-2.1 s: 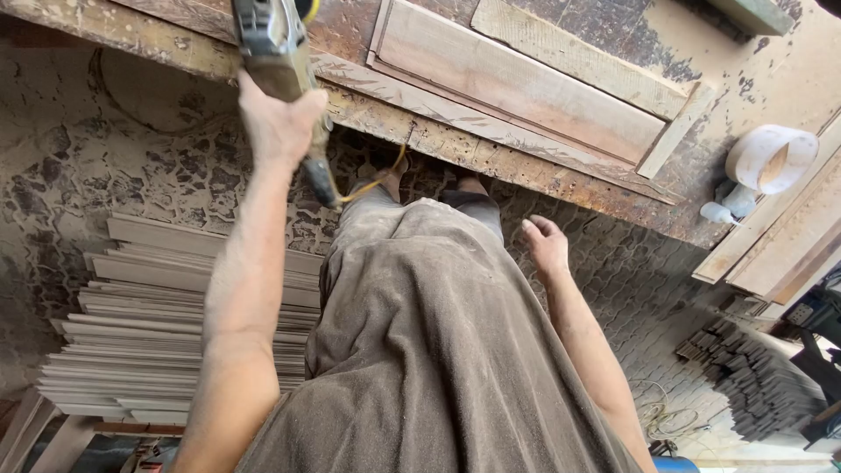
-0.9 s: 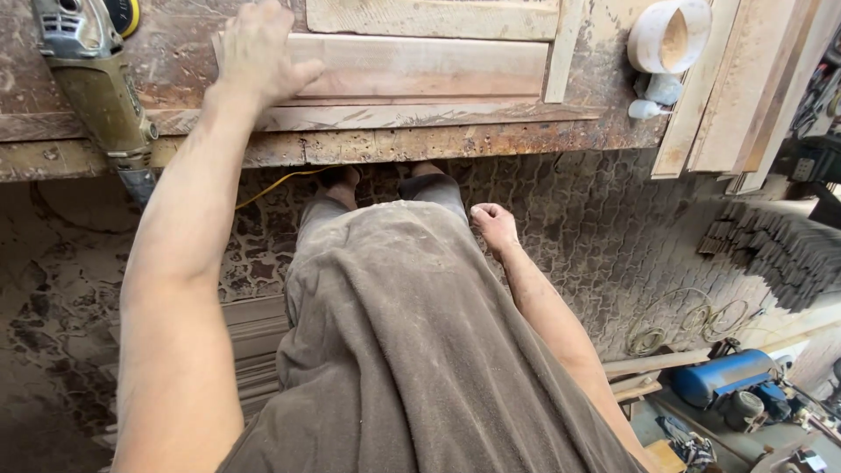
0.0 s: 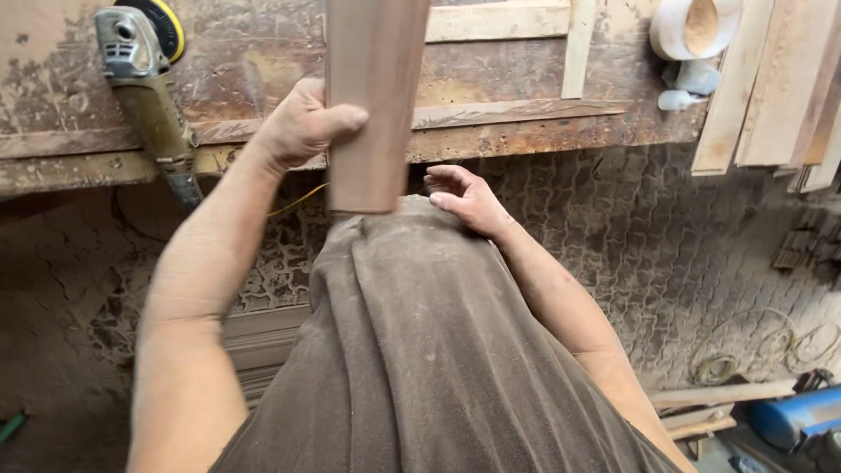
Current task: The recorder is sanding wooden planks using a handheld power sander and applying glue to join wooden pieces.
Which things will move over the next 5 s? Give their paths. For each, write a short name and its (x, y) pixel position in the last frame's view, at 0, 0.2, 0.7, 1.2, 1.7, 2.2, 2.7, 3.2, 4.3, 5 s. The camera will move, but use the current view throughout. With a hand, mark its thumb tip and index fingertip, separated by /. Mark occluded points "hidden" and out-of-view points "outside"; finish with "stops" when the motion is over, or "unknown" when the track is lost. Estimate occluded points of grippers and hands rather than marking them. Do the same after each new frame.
pinkish wooden plank: (374, 79) (370, 70) (456, 73) (487, 59) (462, 66) (455, 108) (450, 108) (457, 111) (449, 85) (388, 68)
left hand: (363, 123)/(369, 120) (410, 126)/(409, 110) (516, 111)/(522, 121) (551, 111)/(532, 108) (507, 99)/(509, 76) (512, 106)/(505, 111) (489, 129)/(489, 123) (473, 135)/(467, 113) (468, 87)/(451, 64) (662, 104)/(655, 89)
right hand: (433, 194)/(428, 173) (456, 178)/(446, 168) (570, 118)/(559, 120) (608, 107)/(609, 113) (634, 54)/(642, 58) (692, 37)/(691, 41) (577, 99)/(573, 97) (590, 82)/(590, 69) (568, 88)/(578, 35) (673, 83)/(693, 66)

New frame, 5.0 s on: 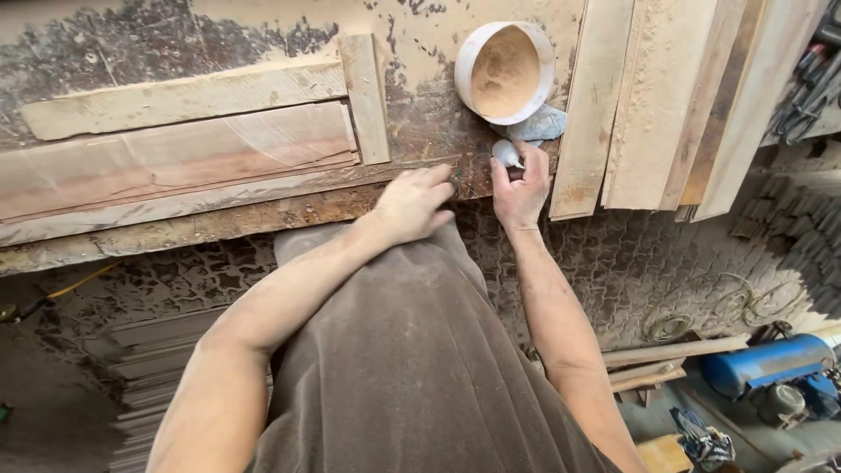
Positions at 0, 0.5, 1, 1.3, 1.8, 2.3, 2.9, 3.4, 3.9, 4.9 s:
left hand: (449, 218)/(446, 193) (257, 167)/(242, 163) outside outside outside outside outside/(10, 449) outside outside outside
right hand: (495, 160)/(518, 140) (435, 212)/(443, 197) (7, 111)/outside outside (4, 337)/(7, 306) outside outside outside outside outside

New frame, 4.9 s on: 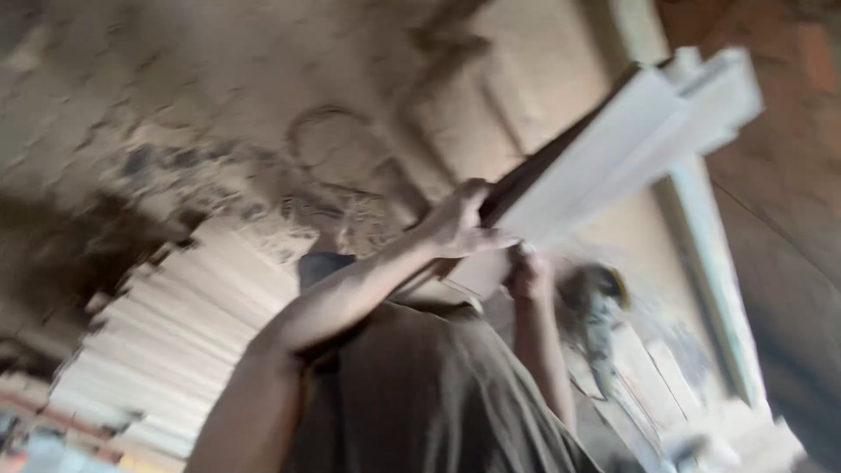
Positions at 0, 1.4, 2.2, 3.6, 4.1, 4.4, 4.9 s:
bundle of long pale planks: (605, 171) (276, 436) outside (313, 344) (314, 339) (325, 355) (353, 313)
short pale wooden plank: (585, 171) (249, 441) outside (326, 336) (322, 342) (331, 361) (358, 315)
left hand: (515, 242)/(511, 194) (245, 472)/(273, 394) outside/(243, 446) (310, 345)/(323, 306) (246, 280)/(259, 250) (277, 313)/(311, 269) (338, 283)/(340, 254)
right hand: (533, 255)/(518, 255) (194, 445)/(248, 413) outside/(235, 431) (327, 350)/(332, 327) (292, 328)/(292, 319) (311, 340)/(309, 334) (362, 313)/(346, 324)

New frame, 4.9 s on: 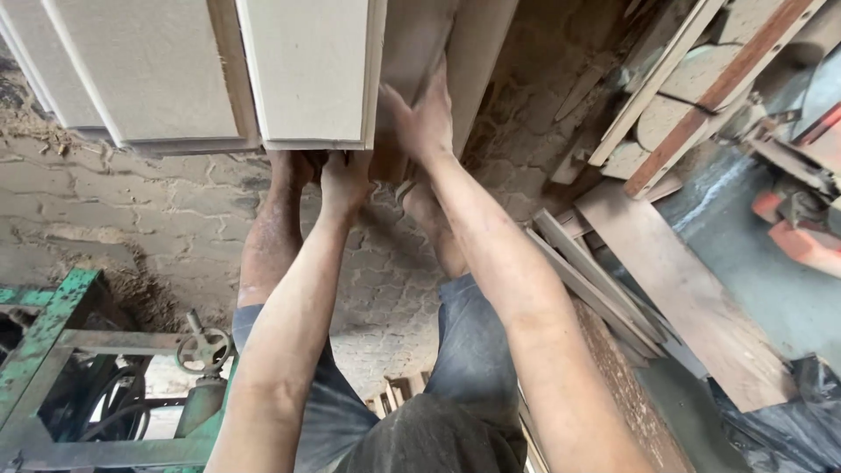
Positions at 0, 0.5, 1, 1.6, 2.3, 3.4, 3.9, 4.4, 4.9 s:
bundle of long pale planks: (410, 72) (413, 96) (454, 205) hidden hidden hidden hidden hidden hidden
short pale wooden plank: (410, 59) (414, 85) hidden hidden hidden hidden hidden hidden hidden
long greenish metal tube: hidden hidden hidden hidden hidden outside (84, 241) (151, 268) (144, 252)
left hand: (366, 146)/(355, 151) (401, 125)/(389, 115) (426, 239)/(398, 213) (333, 355)/(326, 344) (217, 270)/(221, 264) outside (139, 283)/(148, 286) (179, 280)/(184, 285) (167, 263)/(174, 266)
right hand: (378, 87)/(443, 53) (402, 88)/(467, 56) (463, 208)/(483, 198) (473, 336)/(480, 331) (377, 220)/(392, 228) outside outside/(9, 171) (70, 165)/(80, 140) (82, 179)/(88, 150)

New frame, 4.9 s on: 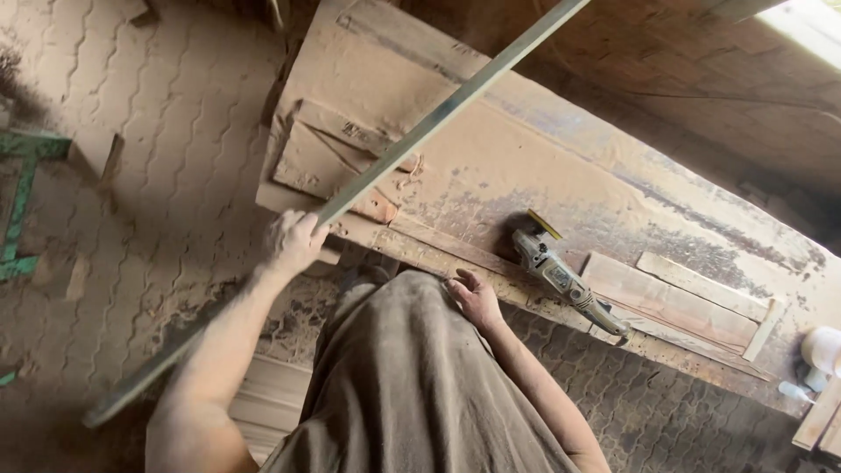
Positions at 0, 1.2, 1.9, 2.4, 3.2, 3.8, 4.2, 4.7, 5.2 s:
long greenish metal tube: (342, 201) (278, 184) (281, 189) (340, 274) (333, 258) stops
left hand: (324, 229)/(315, 228) (289, 210)/(277, 210) (310, 246)/(299, 240) (359, 296)/(347, 295) (392, 150)/(359, 145) (469, 171)/(430, 170) (465, 86)/(439, 77) (554, 142)/(535, 78) unknown
right hand: (451, 283)/(456, 271) (447, 271)/(455, 258) (476, 295)/(482, 284) (505, 298)/(504, 279) (551, 297)/(551, 277) (567, 275)/(565, 258) (639, 273)/(638, 262) (634, 241)/(635, 236) (663, 319)/(665, 322)

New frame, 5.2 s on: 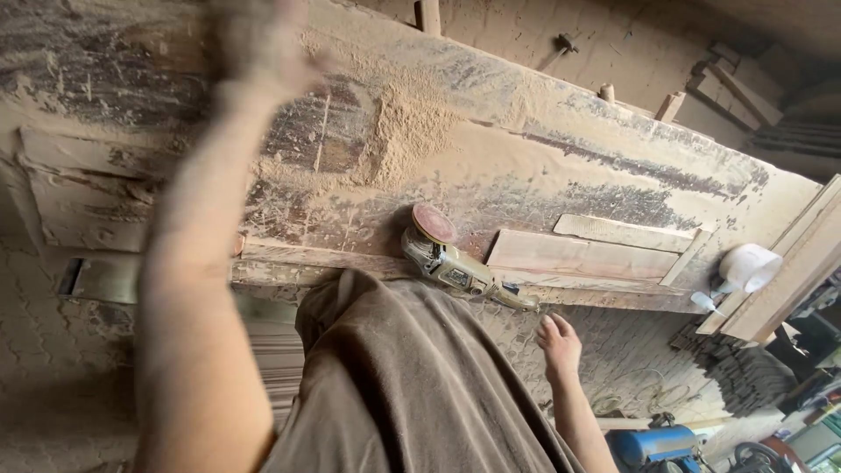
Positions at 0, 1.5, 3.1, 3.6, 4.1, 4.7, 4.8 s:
white plastic tub of sawdust: (749, 268) (749, 268) (725, 340) (754, 398) (750, 390) (754, 378) (753, 378)
right hand: (546, 317)/(550, 312) (531, 328)/(537, 318) (724, 356)/(719, 349) (732, 407)/(727, 396) (730, 399)/(726, 389) (736, 388)/(736, 378) (735, 388)/(734, 377)

